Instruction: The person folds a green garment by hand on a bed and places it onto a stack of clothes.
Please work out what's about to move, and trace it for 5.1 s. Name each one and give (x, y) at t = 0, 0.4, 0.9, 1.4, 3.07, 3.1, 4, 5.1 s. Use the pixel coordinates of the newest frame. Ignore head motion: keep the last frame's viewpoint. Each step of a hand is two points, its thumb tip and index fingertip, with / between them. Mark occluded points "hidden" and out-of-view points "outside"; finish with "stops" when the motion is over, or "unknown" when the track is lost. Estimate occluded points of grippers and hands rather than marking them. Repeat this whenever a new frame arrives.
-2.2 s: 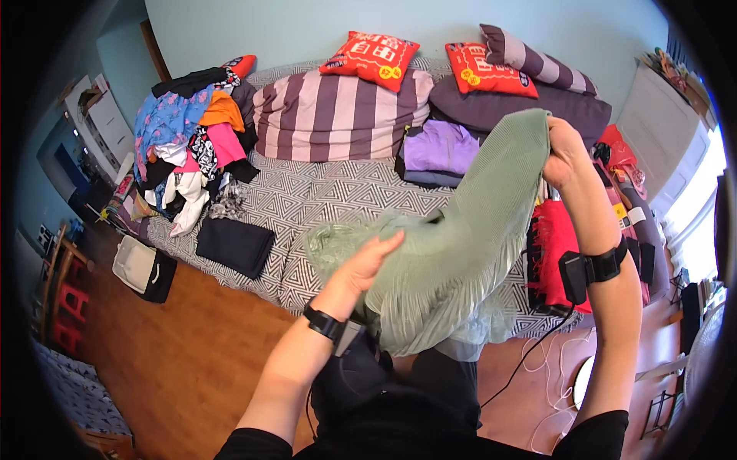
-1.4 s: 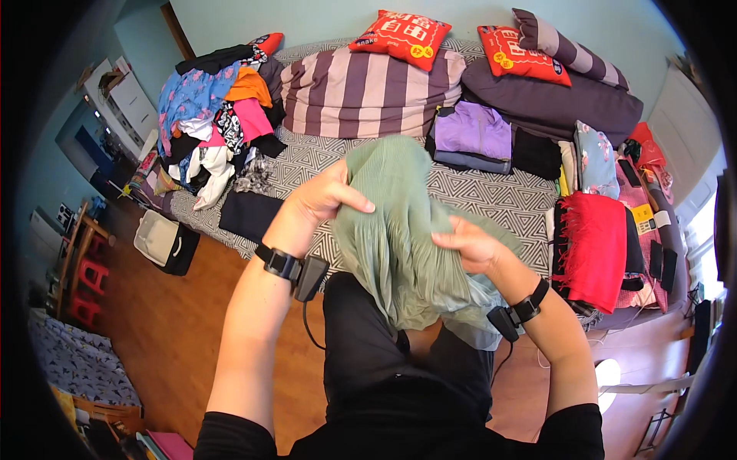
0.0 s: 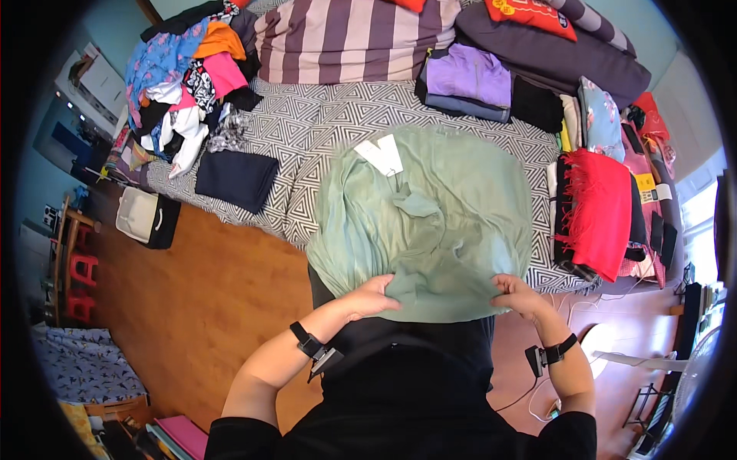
green pleated dress: (424, 224) (423, 225) (431, 244) (424, 245) (464, 225) (465, 225) (433, 239) (465, 193)
left hand: (403, 302)/(412, 287) (387, 262)/(395, 265) (389, 319)/(389, 319) (392, 332)/(401, 304) (363, 165)/(376, 154) (363, 167)/(376, 156) (358, 297)/(367, 297) (415, 114)/(431, 119)
right hand: (491, 300)/(484, 288) (463, 278)/(470, 266) (523, 317)/(519, 315) (482, 260)/(496, 243) (590, 223)/(601, 215) (589, 225)/(601, 219) (502, 344)/(503, 330) (563, 180)/(574, 170)

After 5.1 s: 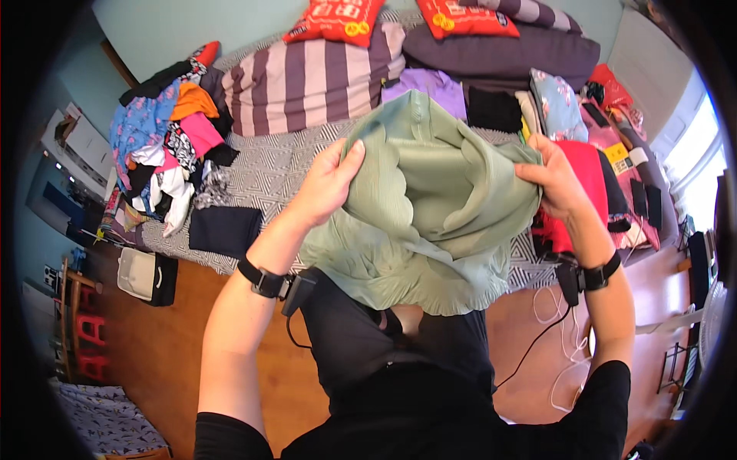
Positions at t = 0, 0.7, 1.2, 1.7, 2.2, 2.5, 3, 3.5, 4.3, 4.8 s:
green pleated dress: (420, 207) (422, 114) (409, 146) (411, 169) (412, 163) (416, 161) (416, 188) (399, 186) (426, 74) (404, 42)
left hand: (361, 146)/(378, 146) (348, 65)/(360, 31) (326, 51)/(334, 59) (363, 70)/(376, 76) (346, 47)/(352, 61) (374, 101)/(386, 81) (425, 45)/(434, 62) (396, 90)/(419, 50) (422, 42)/(403, 26) (350, 16)/outside
right hand: (514, 172)/(525, 160) (550, 22)/(540, 7) (500, 51)/(494, 42) (456, 51)/(461, 56) (476, 78)/(476, 78) (489, 47)/(492, 47) (426, 39)/(411, 57) (434, 84)/(430, 44) unknown

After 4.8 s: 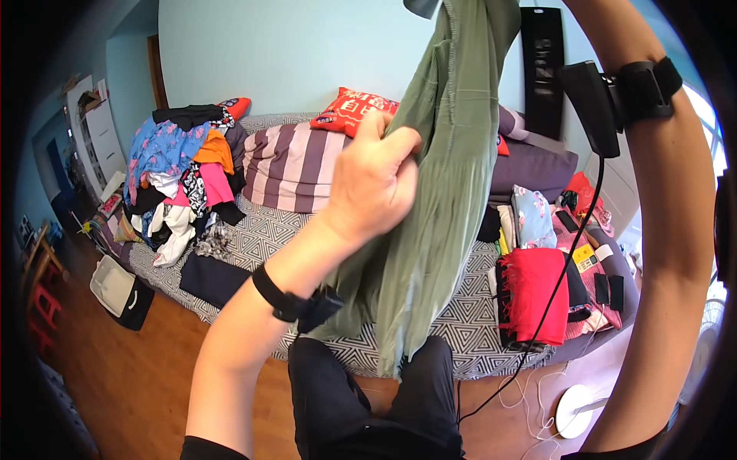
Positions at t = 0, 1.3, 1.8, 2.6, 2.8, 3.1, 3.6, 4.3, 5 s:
green pleated dress: (438, 190) (410, 239) (358, 357) (366, 297) (369, 283) (355, 230) (352, 242) (344, 130) (333, 297)
left hand: (404, 156)/(410, 145) (376, 412)/(420, 397) (373, 386)/(395, 385) (321, 289)/(336, 233) (313, 260)/(330, 226) (285, 130)/(294, 127) (269, 105)/(277, 104) (252, 43)/(254, 34) (279, 355)/(291, 345)

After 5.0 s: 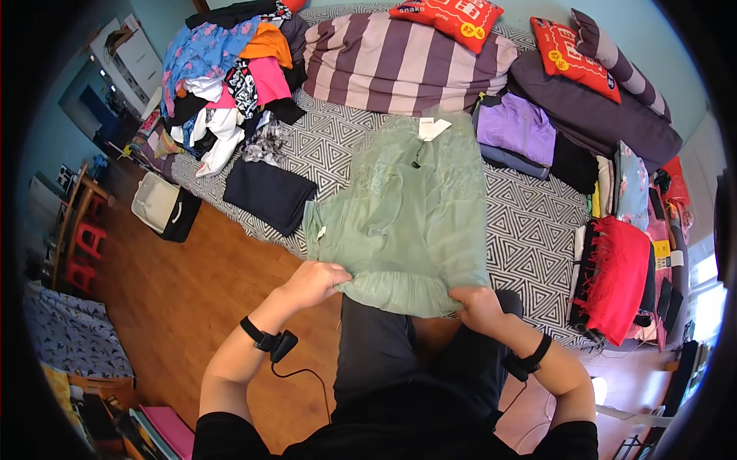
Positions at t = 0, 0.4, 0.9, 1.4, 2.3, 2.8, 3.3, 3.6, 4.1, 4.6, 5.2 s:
green pleated dress: (409, 224) (407, 246) (416, 195) (406, 187) (416, 191) (422, 184) (430, 174) (449, 177) (444, 217) (435, 241) (435, 245)
left hand: (333, 289)/(349, 278) (330, 316)/(347, 310) (371, 155)/(371, 149) (362, 223)/(347, 204) (350, 205)/(351, 207) (370, 240)/(370, 199) (359, 191)/(372, 176) (349, 144)/(364, 129) (388, 145)/(394, 138) (363, 249)/(382, 235) (392, 225)/(409, 187)
right hand: (459, 309)/(451, 299) (473, 344)/(462, 331) (482, 167)/(476, 161) (466, 218)/(479, 200) (471, 222)/(482, 220) (462, 241)/(486, 210) (498, 213)/(491, 199) (562, 165)/(551, 159) (517, 168)/(510, 161) (501, 274)/(489, 254) (485, 244)/(480, 212)

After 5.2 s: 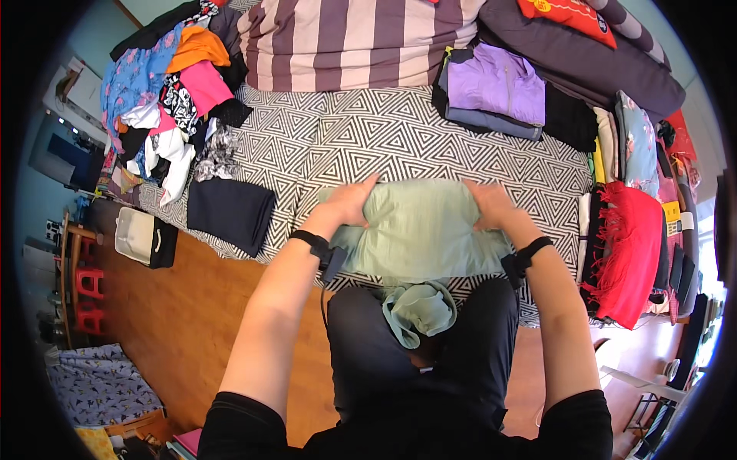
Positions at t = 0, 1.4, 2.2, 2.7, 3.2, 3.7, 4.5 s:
green pleated dress: (418, 236) (415, 168) (404, 150) (408, 150) (409, 211) (414, 213) (420, 195)
left hand: (365, 222)/(378, 174) (403, 201)/(413, 164) (342, 190)/(339, 173) (349, 162)/(346, 163) (332, 242)/(320, 229) (373, 259)/(387, 233) (382, 109)/(379, 104)
right hand: (476, 226)/(467, 189) (432, 307)/(423, 257) (425, 146)/(416, 127) (471, 159)/(485, 154) (499, 211)/(504, 189) (430, 159)/(431, 145) (448, 279)/(444, 252)

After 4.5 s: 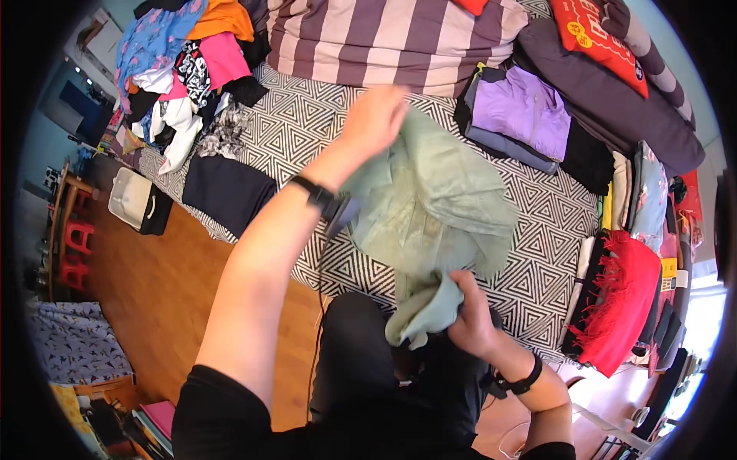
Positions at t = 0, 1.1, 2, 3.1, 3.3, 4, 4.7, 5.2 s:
green pleated dress: (428, 213) (421, 181) (432, 178) (416, 231) (412, 227) (406, 229) (392, 232) (423, 220)
left hand: (405, 113)/(403, 108) (392, 257)/(420, 252) (404, 251)/(420, 240) (377, 262)/(388, 227) (341, 258)/(343, 227) (303, 250)/(301, 250) (287, 203)/(302, 204) (470, 248)/(459, 250)
right hand: (442, 303)/(444, 276) (462, 176)/(465, 162) (436, 272)/(433, 239) (429, 281)/(432, 241) (460, 271)/(465, 233) (513, 247)/(513, 244) (368, 277)/(365, 254) (412, 306)/(413, 297)

